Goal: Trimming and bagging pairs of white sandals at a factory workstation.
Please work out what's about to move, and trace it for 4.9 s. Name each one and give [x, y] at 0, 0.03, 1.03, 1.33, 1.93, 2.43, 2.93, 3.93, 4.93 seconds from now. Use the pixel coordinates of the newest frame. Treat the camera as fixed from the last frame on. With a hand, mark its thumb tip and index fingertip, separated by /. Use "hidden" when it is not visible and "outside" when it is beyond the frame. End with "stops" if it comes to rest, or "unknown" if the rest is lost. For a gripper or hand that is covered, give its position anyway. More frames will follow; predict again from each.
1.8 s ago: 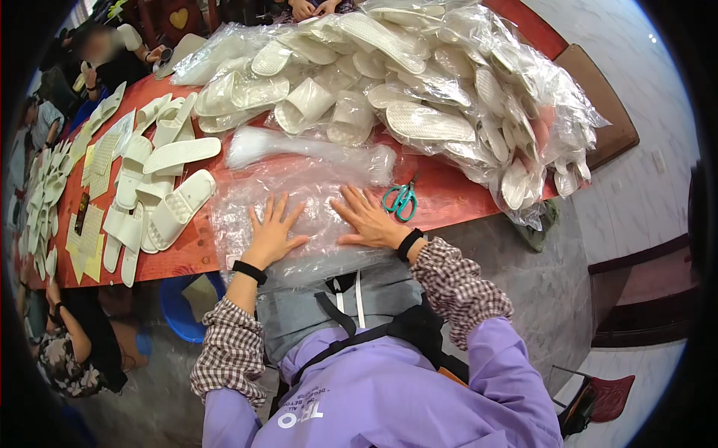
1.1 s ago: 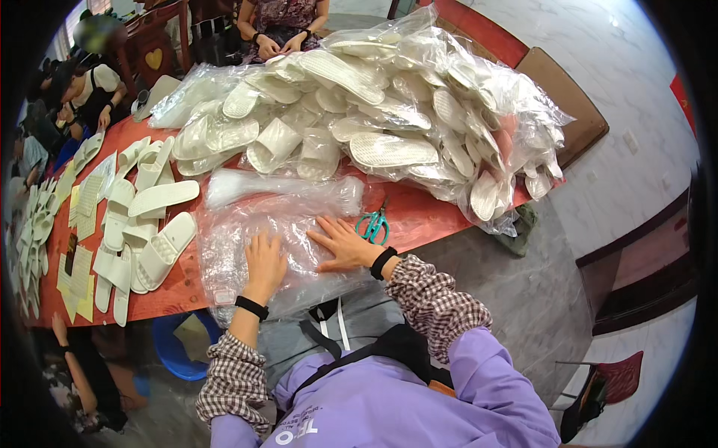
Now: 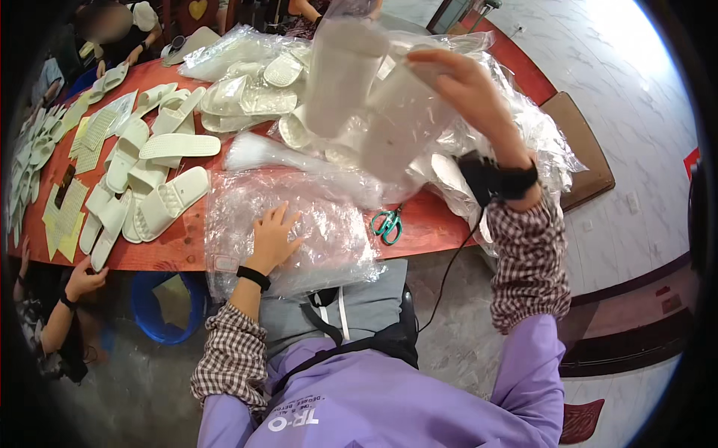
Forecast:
clear plastic bag: [374, 106] [367, 107] [286, 232] [292, 234] [293, 238] [283, 239] [281, 239] [269, 239] [288, 234]
pair of white sandals: [376, 101] [370, 96] [302, 230] [307, 233] [310, 234] [298, 235] [291, 238] [137, 163] [137, 163]
left hand: [299, 240]/[297, 214] [298, 241]/[296, 214] [221, 214]/[221, 203] [216, 234]/[215, 218] [213, 230]/[206, 202] [254, 224]/[247, 201] [246, 244]/[241, 236] [108, 188]/[86, 178] [288, 242]/[292, 219]
right hand: [428, 85]/[409, 66] [435, 89]/[414, 67] [350, 254]/[346, 217] [360, 238]/[363, 208] [347, 242]/[348, 209] [332, 226]/[336, 200] [333, 223]/[334, 201] [323, 228]/[329, 203] [318, 230]/[326, 204]

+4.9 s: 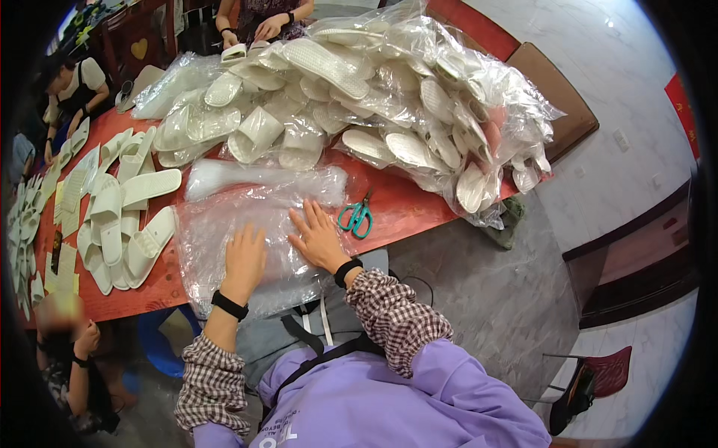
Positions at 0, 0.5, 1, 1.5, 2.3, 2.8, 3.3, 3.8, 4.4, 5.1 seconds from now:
clear plastic bag: [387, 150] [387, 150] [367, 130] [294, 127] [264, 242] [260, 248] [262, 248] [253, 249] [258, 244] [277, 247]
pair of white sandals: [387, 148] [387, 148] [362, 130] [306, 117] [286, 252] [287, 253] [280, 253] [100, 224] stops
left hand: [264, 255]/[262, 232] [268, 263]/[264, 236] [271, 263]/[266, 235] [271, 262]/[265, 233] [239, 261]/[242, 240] [212, 263]/[214, 252] [224, 270]/[236, 243] [86, 271]/[72, 255] [268, 251]/[258, 218] [255, 259]/[247, 233]
right hand: [293, 237]/[294, 210] [344, 157]/[347, 130] [380, 116]/[377, 110] [417, 61]/[398, 57] [340, 200]/[341, 187] [316, 194]/[318, 179] [322, 204]/[325, 186] [317, 206]/[321, 186] [316, 202]/[320, 179] [318, 243]/[310, 223]

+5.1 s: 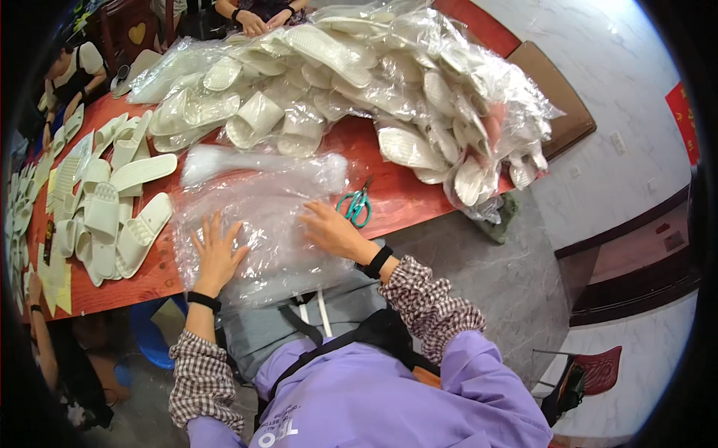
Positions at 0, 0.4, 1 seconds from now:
bagged pair of white sandals: [411, 151] [411, 151] [391, 122]
right hand: [310, 233]/[303, 212] [381, 152]/[376, 139] [407, 115]/[398, 108]

